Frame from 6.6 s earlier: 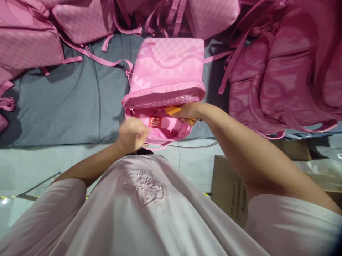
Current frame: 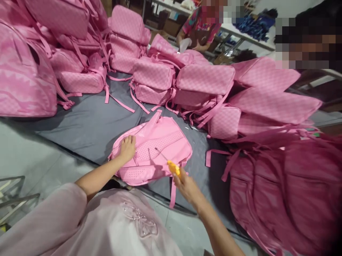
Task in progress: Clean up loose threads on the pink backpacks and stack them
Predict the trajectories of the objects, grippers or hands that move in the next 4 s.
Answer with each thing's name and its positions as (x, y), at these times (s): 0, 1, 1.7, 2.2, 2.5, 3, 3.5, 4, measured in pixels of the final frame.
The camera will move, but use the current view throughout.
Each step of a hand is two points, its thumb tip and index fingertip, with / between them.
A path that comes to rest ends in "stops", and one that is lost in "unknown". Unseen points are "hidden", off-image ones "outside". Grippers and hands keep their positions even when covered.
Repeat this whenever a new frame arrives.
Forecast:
pink patterned backpack: (152, 151) (154, 150) (161, 150) (160, 149) (164, 149) (166, 149) stops
yellow air blow gun: (174, 169) hidden (204, 191) (171, 218) (155, 201) (160, 194) (162, 194) (162, 202)
left hand: (135, 148)/(135, 137) (152, 184)/(158, 168) (162, 172)/(166, 163) (131, 146)/(132, 144) (140, 146)/(141, 149) (142, 144)/(149, 152) (139, 141)/(148, 150) (141, 140)/(150, 148)

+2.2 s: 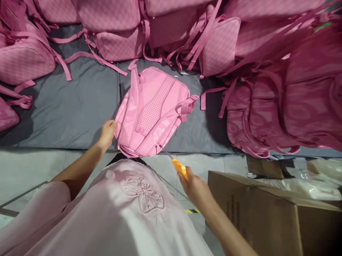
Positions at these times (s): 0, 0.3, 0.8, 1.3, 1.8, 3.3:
pink patterned backpack: (152, 112) (156, 110) (158, 110) (158, 107) stops
yellow air blow gun: (180, 168) (163, 160) (166, 152) (167, 152) (169, 159) (158, 173)
left hand: (119, 122)/(120, 119) (129, 118)/(132, 120) (130, 115)/(141, 120) (126, 113)/(140, 118) (127, 112)/(141, 116) (147, 170)/(152, 163)
right hand: (182, 172)/(185, 172) (160, 164)/(163, 164) (163, 157)/(166, 158) (165, 156)/(167, 157) (165, 165)/(167, 165) (154, 177)/(154, 174)

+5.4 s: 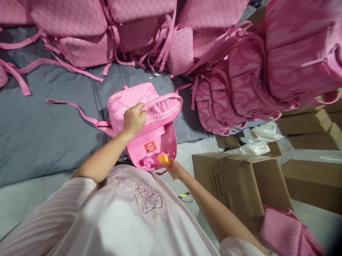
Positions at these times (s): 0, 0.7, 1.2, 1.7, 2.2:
pink patterned backpack: (143, 124) (152, 122) (151, 107) (147, 103) (148, 106)
yellow air blow gun: hidden (155, 137) (157, 126) (161, 117) (172, 130)
left hand: (145, 109)/(147, 109) (151, 113)/(155, 111) (153, 109)/(160, 104) (141, 132)/(140, 134) (129, 133)/(130, 134)

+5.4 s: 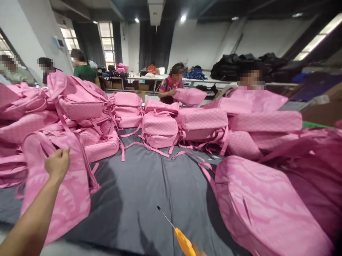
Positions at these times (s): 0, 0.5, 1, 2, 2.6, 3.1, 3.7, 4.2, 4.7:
pink patterned backpack: (56, 185) (122, 191) (173, 196) hidden (166, 196) (171, 196) (172, 196) (174, 192) (178, 190)
yellow air blow gun: hidden outside (192, 251) (181, 210) (225, 217) (244, 216) outside outside (198, 253)

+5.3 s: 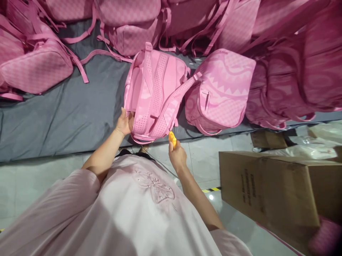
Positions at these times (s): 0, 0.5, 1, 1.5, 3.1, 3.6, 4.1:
pink patterned backpack: (155, 96) (156, 97) (153, 97) hidden (169, 121) (148, 112) (143, 111)
yellow air blow gun: (172, 139) (169, 168) (155, 157) (164, 152) hidden (171, 123) hidden
left hand: (123, 106)/(140, 108) (127, 104)/(142, 109) (144, 127)/(145, 114) unknown
right hand: (171, 143)/(173, 145) (165, 166)/(167, 168) (155, 161)/(158, 162) (160, 155)/(162, 151) unknown

